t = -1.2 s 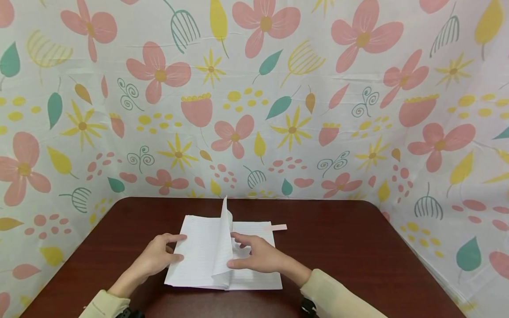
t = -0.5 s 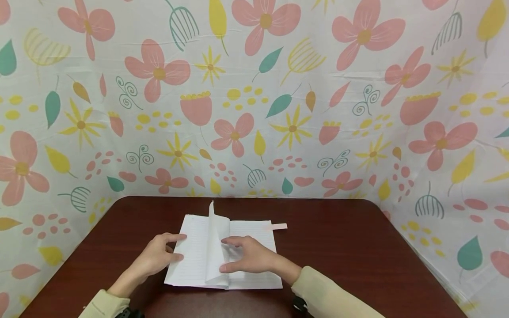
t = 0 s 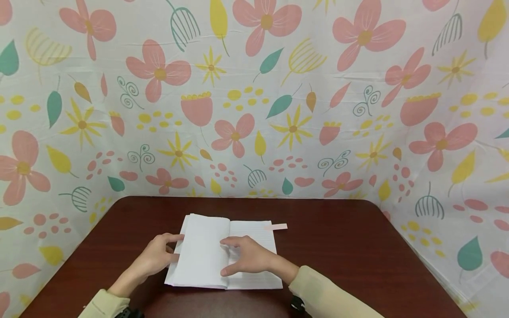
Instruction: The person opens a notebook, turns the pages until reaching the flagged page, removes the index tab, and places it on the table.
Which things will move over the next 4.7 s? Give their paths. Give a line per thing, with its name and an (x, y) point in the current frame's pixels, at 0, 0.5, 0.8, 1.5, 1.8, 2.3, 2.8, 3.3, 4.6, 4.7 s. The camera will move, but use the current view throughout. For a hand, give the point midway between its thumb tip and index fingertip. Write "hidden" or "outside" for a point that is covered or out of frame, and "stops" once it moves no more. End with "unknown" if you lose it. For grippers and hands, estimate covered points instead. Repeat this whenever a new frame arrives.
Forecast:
pink index tab: (276, 227) (276, 227) (276, 227) (276, 227) (276, 227) (276, 227) (276, 226) (276, 226) (293, 229) (297, 230)
left hand: (192, 248) (190, 242) (192, 251) (201, 249) (215, 243) (242, 243) (247, 249) stops
right hand: (228, 257) (229, 259) (229, 258) (234, 254) (247, 240) (280, 225) (281, 226) (281, 226) (302, 228) (306, 229)

